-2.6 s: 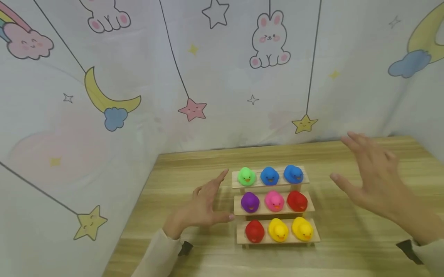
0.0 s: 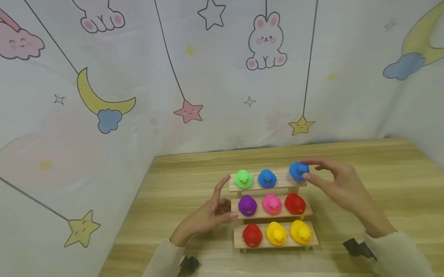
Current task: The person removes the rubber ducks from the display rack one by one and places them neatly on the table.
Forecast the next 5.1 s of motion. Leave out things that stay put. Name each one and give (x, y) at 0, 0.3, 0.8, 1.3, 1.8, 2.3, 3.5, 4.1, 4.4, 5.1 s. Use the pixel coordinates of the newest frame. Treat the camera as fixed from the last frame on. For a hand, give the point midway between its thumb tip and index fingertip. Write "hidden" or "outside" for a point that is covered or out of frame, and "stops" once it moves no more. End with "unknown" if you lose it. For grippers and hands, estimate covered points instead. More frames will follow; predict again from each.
blue rubber duck: (299, 172) (314, 167) (330, 183) (322, 192) stops
blue rubber duck: (267, 178) (267, 178) (267, 178) (267, 178) (267, 178) (267, 178) (267, 178) (267, 179) (267, 179) (277, 178)
right hand: (296, 168) (311, 166) (326, 179) (317, 189) (318, 186) (312, 174) (268, 172) (260, 175) (261, 177) (271, 175)

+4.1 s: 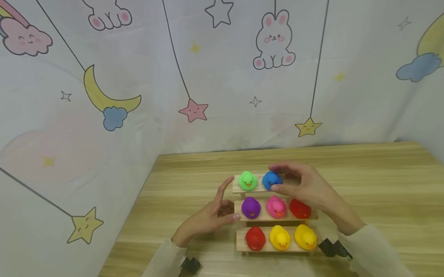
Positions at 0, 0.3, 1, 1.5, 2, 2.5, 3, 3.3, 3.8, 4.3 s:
blue rubber duck: (272, 181) (272, 181) (282, 180) (294, 180) (311, 181) (325, 180) (335, 183) (337, 185) (348, 186) (347, 193)
right hand: (265, 177) (265, 178) (276, 177) (288, 175) (305, 177) (321, 176) (330, 177) (333, 180) (342, 182) (341, 189)

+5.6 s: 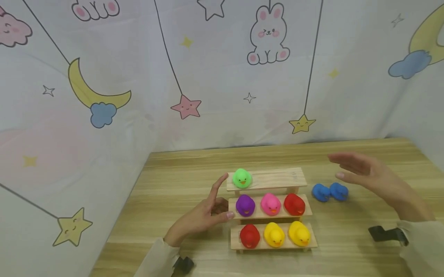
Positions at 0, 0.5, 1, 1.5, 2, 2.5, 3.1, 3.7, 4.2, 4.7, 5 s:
green rubber duck: (242, 178) (242, 178) (242, 178) (242, 178) (242, 178) (242, 178) (242, 178) (242, 178) (249, 171) (269, 161) (283, 163)
right hand: (328, 164) (318, 158) (294, 160) (265, 159) (248, 165) (241, 169) (237, 174) (235, 176) (245, 168) (263, 159) (277, 160)

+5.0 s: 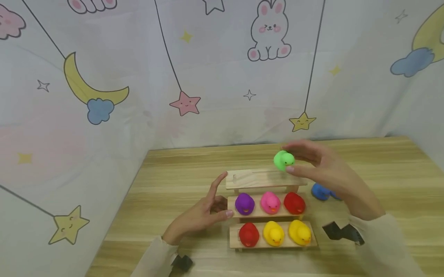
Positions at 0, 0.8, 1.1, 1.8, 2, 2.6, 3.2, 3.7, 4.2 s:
green rubber duck: (284, 161) (325, 173) (340, 174) (352, 179) (357, 180) (359, 188) stops
right hand: (277, 158) (321, 168) (334, 169) (348, 176) (352, 176) (354, 184) (350, 183) (352, 169) (340, 186)

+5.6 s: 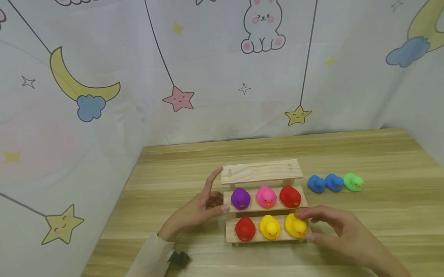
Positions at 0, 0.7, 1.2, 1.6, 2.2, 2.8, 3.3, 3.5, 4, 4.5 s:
yellow rubber duck: (296, 225) (296, 227) (307, 224) (317, 216) (325, 206) (323, 202) stops
right hand: (298, 223) (294, 226) (305, 223) (316, 216) (321, 203) (320, 201) (324, 197) (324, 198) (301, 218) (277, 225)

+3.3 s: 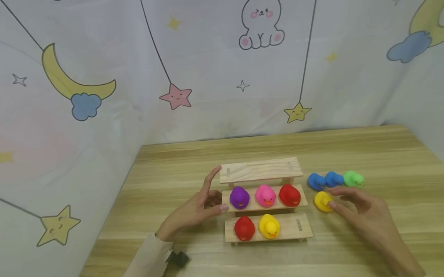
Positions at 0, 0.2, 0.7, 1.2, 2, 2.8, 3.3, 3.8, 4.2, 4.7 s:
yellow rubber duck: (269, 226) (269, 226) (269, 226) (269, 226) (267, 226) (275, 225) (303, 214) (333, 194) (349, 191) (346, 198)
right hand: (323, 195) (324, 197) (301, 218) (276, 225) (265, 228) (273, 228) (307, 219) (336, 200) (351, 192) (344, 196)

